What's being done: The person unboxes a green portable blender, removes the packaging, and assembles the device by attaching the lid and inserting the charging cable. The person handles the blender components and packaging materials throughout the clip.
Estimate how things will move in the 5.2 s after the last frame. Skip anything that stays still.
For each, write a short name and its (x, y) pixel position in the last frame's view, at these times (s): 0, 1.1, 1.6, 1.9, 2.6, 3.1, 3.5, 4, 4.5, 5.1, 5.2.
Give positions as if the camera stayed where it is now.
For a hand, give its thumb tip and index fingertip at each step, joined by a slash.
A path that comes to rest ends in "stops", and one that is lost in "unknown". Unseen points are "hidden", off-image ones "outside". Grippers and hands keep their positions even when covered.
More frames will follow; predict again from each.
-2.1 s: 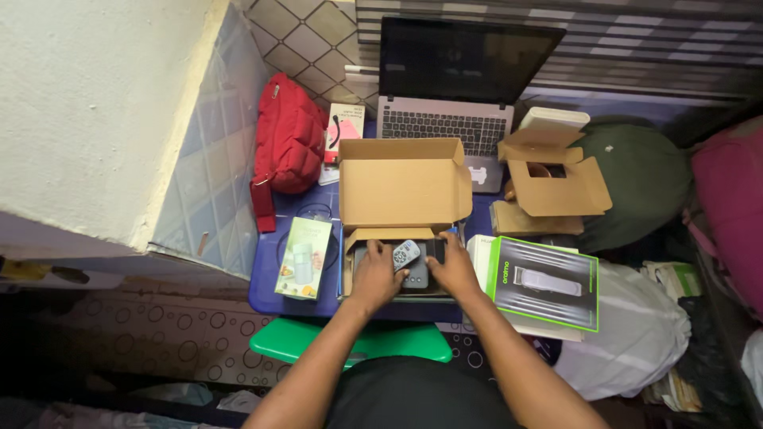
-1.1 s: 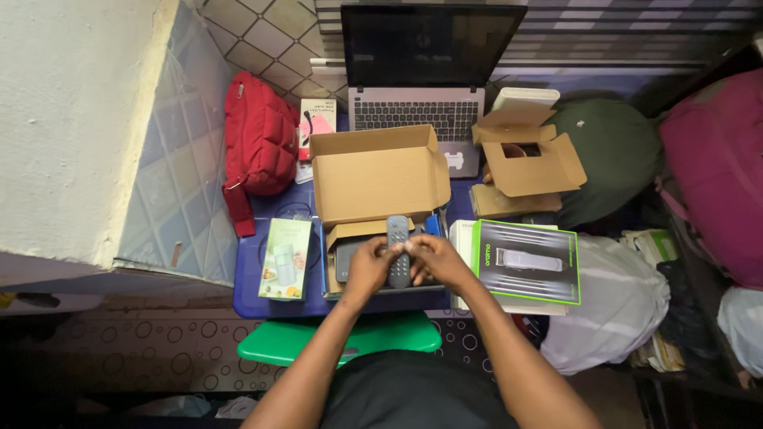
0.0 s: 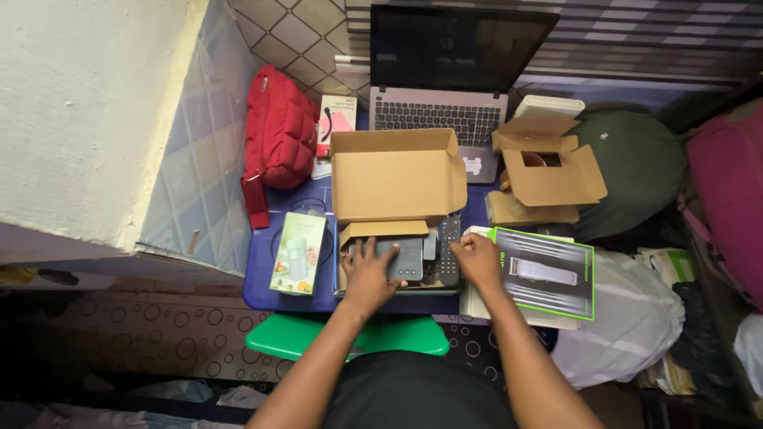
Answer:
blue DStv decoder box: (397, 229) (397, 229) (397, 229) (397, 229) (397, 229) (397, 229) (396, 229) (393, 229) (397, 249) (396, 258) (396, 257)
black remote control: (449, 251) (347, 269) (344, 266) (342, 261) hidden hidden hidden hidden hidden hidden hidden
left hand: (403, 285)/(397, 247) (340, 261)/(338, 259) (359, 284)/(340, 253) (351, 275)/(336, 255) (346, 261)/(340, 261) (369, 265)/(364, 251) (364, 257)/(357, 243) (340, 213)/(314, 193) (334, 245)/(337, 222) (348, 260)/(339, 239) (349, 261)/(337, 239)
right hand: (453, 245)/(459, 248) (348, 258)/(355, 265) (347, 252)/(350, 257) (361, 261)/(360, 256) (380, 244)/(379, 244) (451, 226)/(453, 227) (460, 190)/(481, 180) (452, 207)/(461, 200) (456, 238)/(452, 234) (439, 248)/(457, 239) (439, 247)/(460, 250)

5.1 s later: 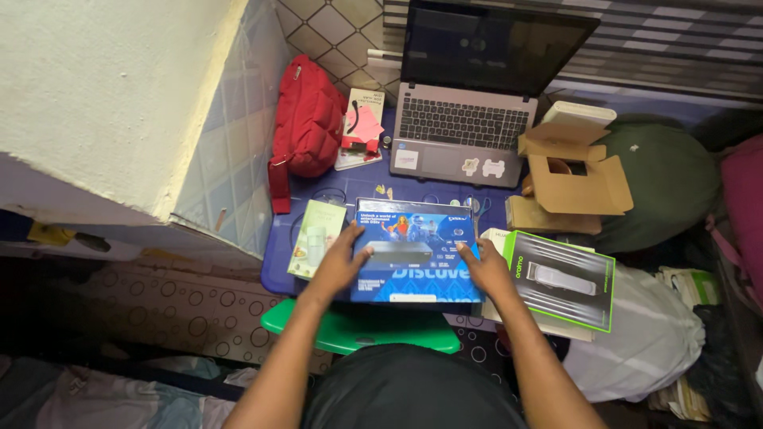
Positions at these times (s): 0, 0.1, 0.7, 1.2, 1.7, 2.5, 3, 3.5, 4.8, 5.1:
blue DStv decoder box: (415, 253) (415, 252) (411, 254) (411, 253) (411, 253) (420, 234) (422, 242) (416, 247) (409, 239) (416, 219)
left hand: (368, 250)/(361, 229) (369, 250)/(359, 229) (371, 254)/(345, 237) (370, 251)/(349, 246) (375, 245)/(353, 246) (350, 185)/(358, 202) (365, 211)/(358, 205) (366, 250)/(360, 230) (364, 228)/(343, 230) (363, 198)/(344, 200)
right hand: (458, 246)/(476, 240) (458, 246)/(479, 251) (453, 254)/(473, 257) (464, 254)/(472, 259) (462, 264)/(470, 269) (487, 235)/(487, 215) (490, 240)/(495, 246) (474, 271)/(479, 267) (465, 234)/(471, 244) (464, 206)/(465, 217)

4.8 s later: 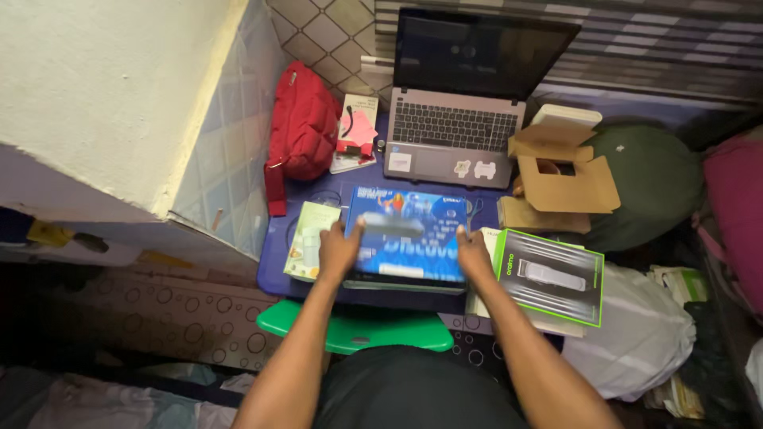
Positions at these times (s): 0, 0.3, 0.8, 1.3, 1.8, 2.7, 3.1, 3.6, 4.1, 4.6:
blue DStv decoder box: (407, 235) (413, 215) (418, 212) (414, 212) (415, 205) (414, 201) stops
left hand: (361, 224)/(342, 227) (361, 195)/(342, 198) (371, 188)/(348, 190) (377, 211)/(346, 180) (370, 207)/(351, 171) (358, 215)/(352, 170) (362, 214)/(355, 174) stops
right hand: (461, 230)/(467, 241) (460, 203)/(461, 214) (466, 208)/(462, 210) (462, 197)/(476, 196) (479, 205)/(475, 195) (479, 190)/(486, 185) (482, 201)/(477, 190) (479, 182)/(478, 189) (477, 196)/(477, 191) (477, 203)/(479, 185)

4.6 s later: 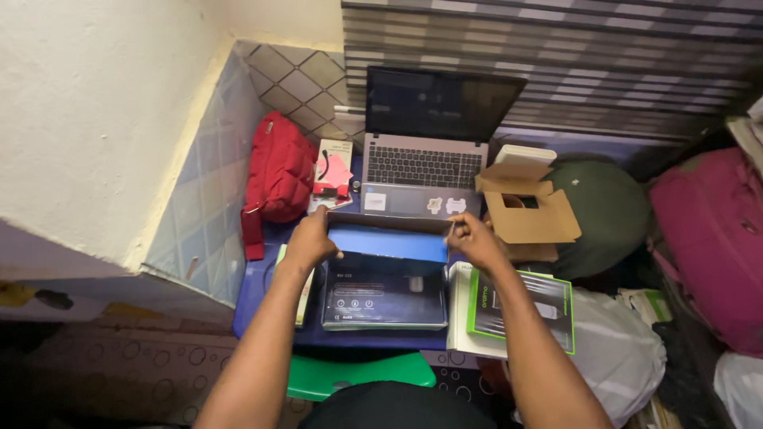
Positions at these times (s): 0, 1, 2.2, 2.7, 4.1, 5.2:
left hand: (341, 255)/(326, 221) (342, 258)/(331, 220) (345, 253)/(335, 216) (335, 218)/(329, 213) (339, 216)/(331, 222) (329, 258)/(331, 229)
right hand: (449, 241)/(451, 224) (452, 252)/(449, 233) (429, 263)/(434, 232) (428, 256)/(440, 230) stops

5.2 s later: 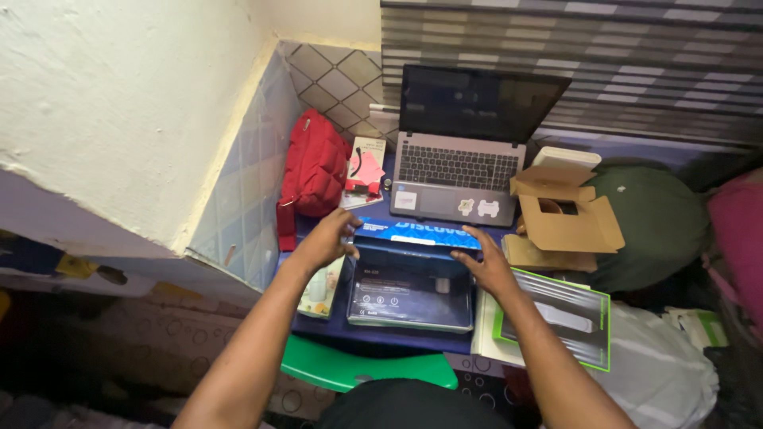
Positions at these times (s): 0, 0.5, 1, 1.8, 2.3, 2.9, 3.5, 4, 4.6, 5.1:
blue DStv decoder box: (415, 236) (419, 238) (423, 248) (412, 268) (536, 268) (552, 309) (566, 315) stops
green portable blender box: (321, 286) (321, 286) (321, 286) (321, 286) (321, 286) (321, 286) (319, 269) (310, 278) (382, 265) (390, 250)
left hand: (354, 253)/(357, 224) (385, 263)/(376, 222) (399, 254)/(383, 224) (364, 266)/(359, 246) (494, 272)/(464, 236) (513, 303)/(487, 268) (341, 290)/(300, 265) (326, 298)/(284, 280) (383, 297)/(366, 242) (408, 289)/(381, 237)
right hand: (453, 256)/(466, 228) (455, 258)/(467, 225) (464, 246)/(471, 240) (473, 275)/(472, 260) (614, 291)/(611, 276) (624, 333)/(621, 333) (471, 257)/(474, 248) (389, 281)/(393, 268) (389, 299)/(405, 238) (449, 237)/(455, 222)

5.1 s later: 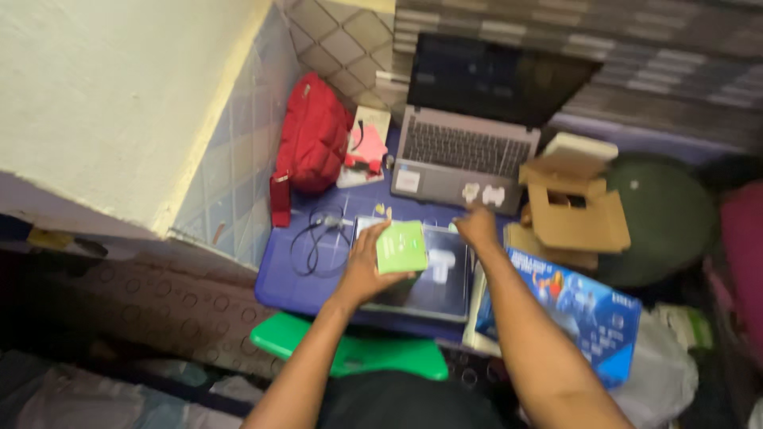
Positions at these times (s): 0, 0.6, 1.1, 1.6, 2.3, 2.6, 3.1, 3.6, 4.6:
green portable blender box: (402, 249) (394, 252) (388, 257) (389, 257) (391, 259) (401, 266) stops
blue-handled scissors: hidden hidden hidden hidden (440, 193) (454, 235) (467, 246) (458, 249) (452, 245)
left hand: (413, 280)/(388, 223) (397, 278)/(381, 221) (390, 286)/(374, 227) (389, 285)/(374, 227) (377, 282)/(383, 228) (389, 275)/(402, 231) (413, 300)/(405, 228) (405, 298)/(405, 230) (403, 301)/(408, 232)
right hand: (457, 223)/(464, 207) (464, 225)/(475, 217) (463, 225)/(478, 217) (461, 226)/(468, 221) (442, 200)/(434, 202) (450, 234)/(445, 226) (464, 246)/(467, 241) (460, 247)/(461, 243) (454, 242)/(451, 236)

